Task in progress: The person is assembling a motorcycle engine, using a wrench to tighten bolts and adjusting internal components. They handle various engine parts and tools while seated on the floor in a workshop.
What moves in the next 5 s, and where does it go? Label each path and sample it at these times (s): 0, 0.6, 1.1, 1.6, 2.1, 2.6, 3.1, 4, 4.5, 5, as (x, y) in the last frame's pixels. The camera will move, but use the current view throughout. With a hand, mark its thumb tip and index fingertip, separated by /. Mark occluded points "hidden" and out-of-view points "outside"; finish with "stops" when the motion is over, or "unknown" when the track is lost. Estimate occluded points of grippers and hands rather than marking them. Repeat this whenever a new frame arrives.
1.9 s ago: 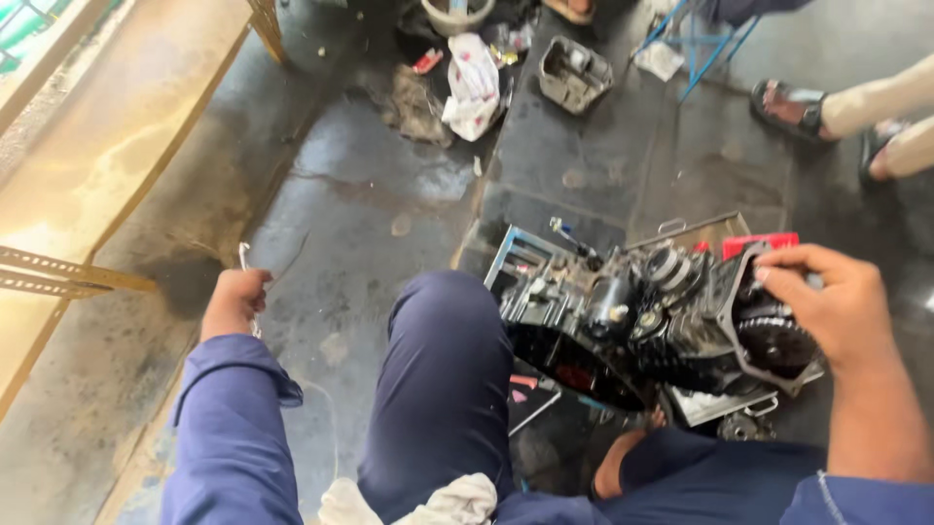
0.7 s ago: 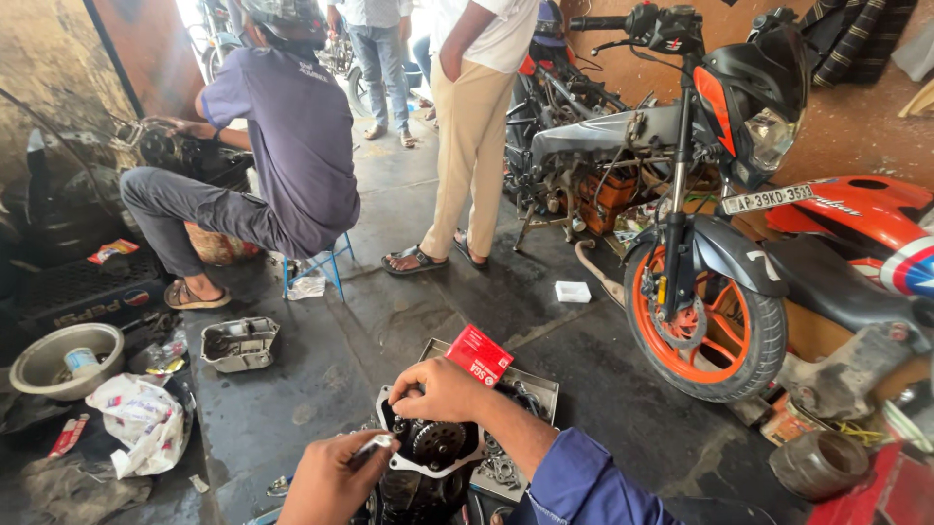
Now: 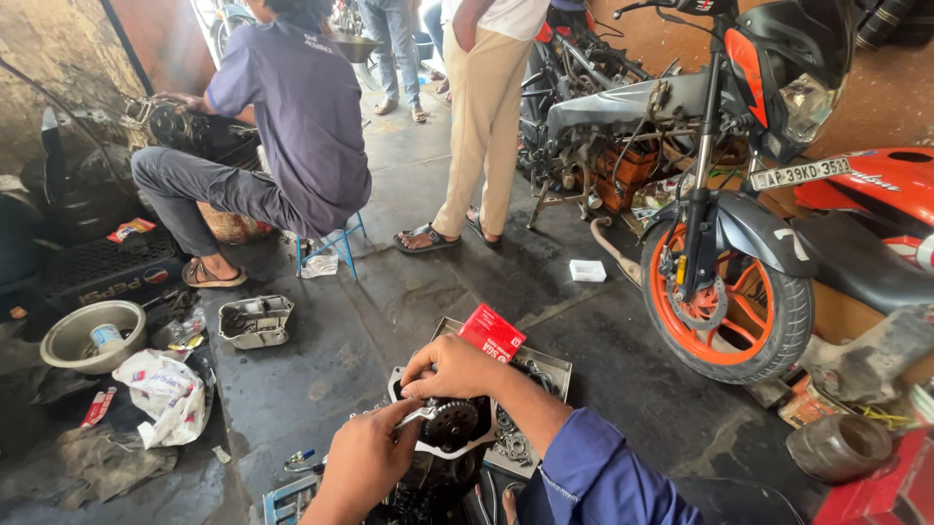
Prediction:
silver ring wrench: (385, 432) (192, 418) (13, 500) (64, 473) (138, 434) (67, 340) (68, 323) (289, 384) (332, 393) (331, 393)
left hand: (420, 424)/(418, 403) (174, 377)/(167, 358) outside unknown

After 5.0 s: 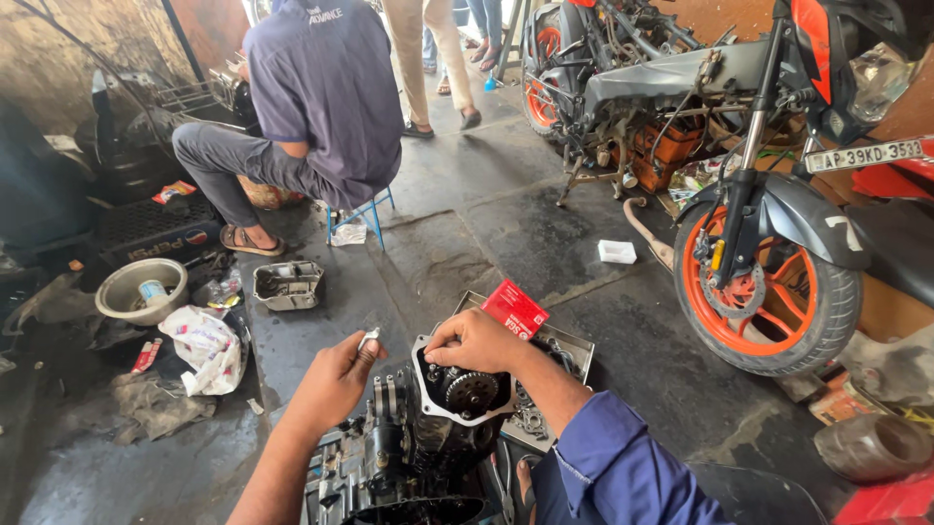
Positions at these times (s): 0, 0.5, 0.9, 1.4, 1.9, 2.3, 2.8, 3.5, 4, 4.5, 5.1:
silver ring wrench: (356, 353) (359, 351) (353, 352) (353, 353) (352, 354) (358, 373) (347, 399) (351, 362) (357, 370) (357, 371) (348, 382)
small knobbed tappet adjusting tool: hidden hidden hidden hidden hidden (463, 340) (465, 331) (450, 335) (442, 333) stops
left hand: (376, 342)/(377, 354) (379, 344)/(380, 353) (372, 347)/(373, 354) (371, 348)/(371, 357) (370, 347)/(372, 358) (381, 359)/(375, 348) (400, 379)/(408, 356) (385, 377)/(422, 354) (386, 370)/(376, 377) (380, 370)/(380, 375) (355, 377)/(335, 392)
right hand: (424, 361)/(422, 352) (423, 362)/(420, 353) (421, 363)/(419, 354) (420, 366)/(418, 358) (422, 367)/(420, 359) (428, 356)/(424, 350) (451, 325)/(440, 321) (445, 342)/(426, 329) (433, 330)/(421, 315) (426, 317)/(415, 304) (435, 325)/(424, 312)

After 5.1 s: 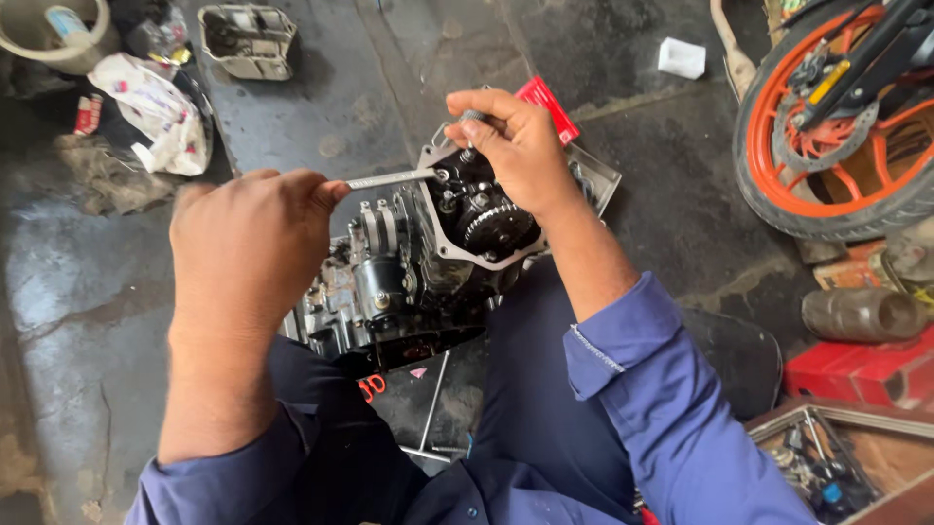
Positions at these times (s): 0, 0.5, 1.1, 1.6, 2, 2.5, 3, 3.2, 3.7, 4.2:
silver ring wrench: (333, 187) (338, 179) (367, 213) (411, 246) (409, 242) (408, 244) (412, 244) (424, 245) (373, 220) (354, 193)
small knobbed tappet adjusting tool: (473, 124) (466, 118) (466, 118) (453, 135) (442, 155) stops
left hand: (343, 182)/(315, 198) (331, 172)/(311, 203) (368, 212)/(343, 259) (420, 253)/(399, 293) (417, 255)/(392, 291) (412, 257)/(385, 295) (423, 257)/(397, 294) (432, 257)/(414, 293) (391, 236)/(360, 236) (359, 240)/(352, 195)
right hand: (461, 118)/(446, 94) (455, 115)/(439, 94) (452, 113)/(436, 92) (446, 148)/(441, 116) (438, 167)/(430, 150) (446, 158)/(432, 149) stops

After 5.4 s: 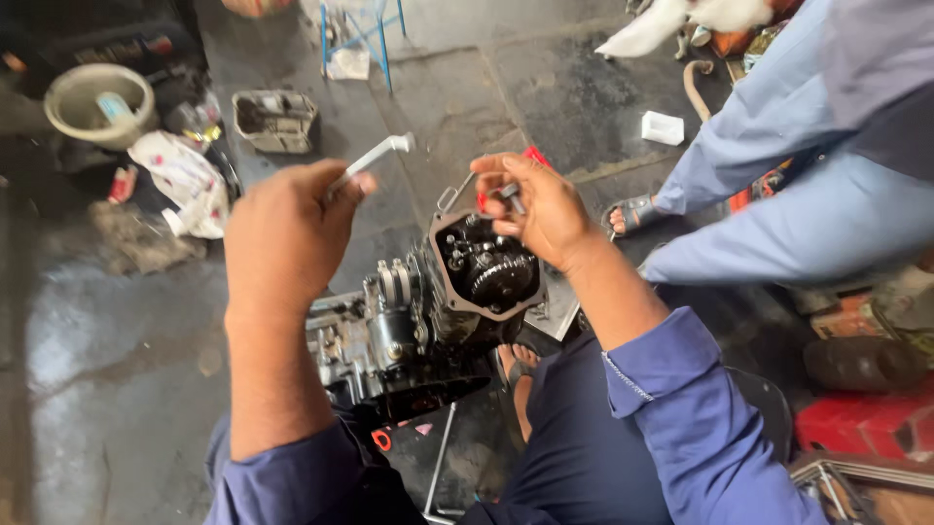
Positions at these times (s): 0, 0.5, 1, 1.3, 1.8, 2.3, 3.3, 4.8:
silver ring wrench: (341, 179) (373, 191) (385, 201) (384, 204) (391, 238) (382, 277) (408, 296) (378, 297)
small knobbed tappet adjusting tool: (511, 197) hidden hidden hidden hidden hidden (460, 210) (457, 231)
left hand: (374, 184)/(342, 197) (409, 180)/(383, 185) (419, 194)/(393, 200) (418, 195)/(391, 200) (406, 237)/(396, 235) (419, 269)/(410, 257) (419, 300)/(418, 298) (394, 302)/(414, 278)
right hand: (492, 162)/(464, 171) (448, 242)/(451, 230) (445, 243)/(450, 235) (444, 247)/(449, 238) (444, 247)/(449, 235) (457, 214)/(442, 209) (451, 223)/(441, 199) (453, 242)/(448, 224)

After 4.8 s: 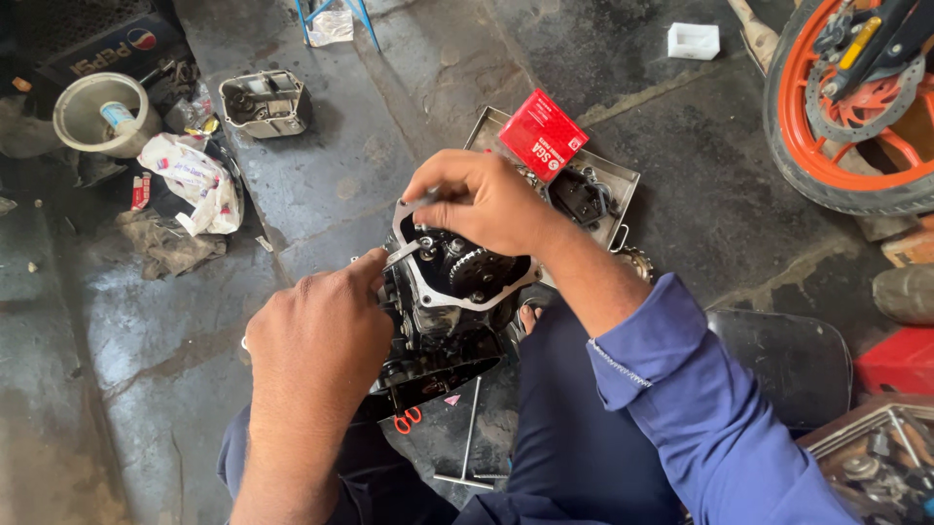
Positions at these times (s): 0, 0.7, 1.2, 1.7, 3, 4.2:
silver ring wrench: (339, 292) (344, 297) (397, 303) (422, 301) (414, 289) (366, 295)
small knobbed tappet adjusting tool: (423, 206) (429, 207) (423, 216) (413, 224) stops
left hand: (356, 296)/(379, 265) (360, 296)/(377, 273) (399, 326)/(386, 259) (429, 337)/(402, 266) (434, 328)/(398, 262) (360, 311)/(389, 237)
right hand: (420, 218)/(412, 199) (426, 223)/(420, 200) (421, 229)/(412, 212) (423, 228)/(407, 219) stops

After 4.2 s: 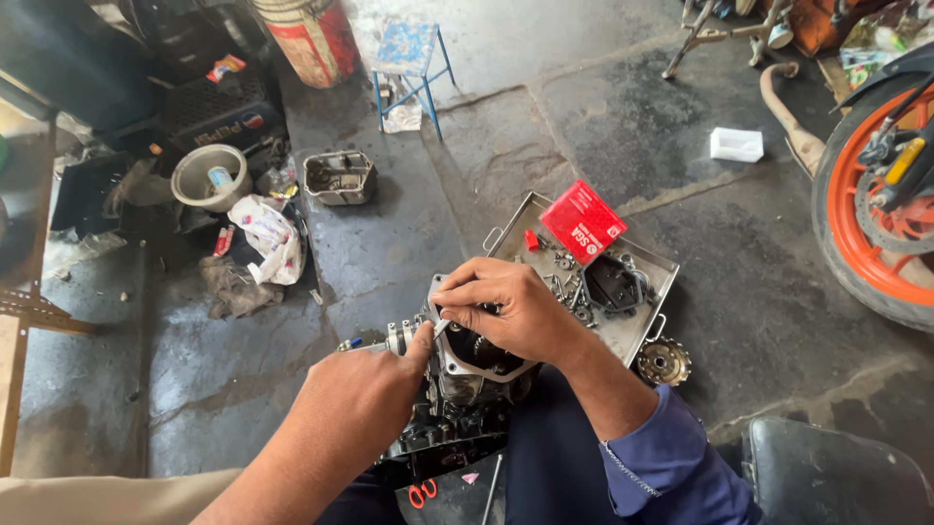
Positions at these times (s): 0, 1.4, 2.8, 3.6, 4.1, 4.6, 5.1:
silver ring wrench: (397, 366) (379, 358) hidden hidden (334, 348) (354, 366) (359, 367)
small knobbed tappet adjusting tool: (444, 306) (443, 308) hidden hidden (504, 237) hidden hidden
right hand: (447, 315)/(435, 299) (447, 312)/(438, 301) outside (302, 397)/(300, 385) (523, 228)/(513, 221) (486, 328)/(482, 308) (467, 323)/(472, 312)

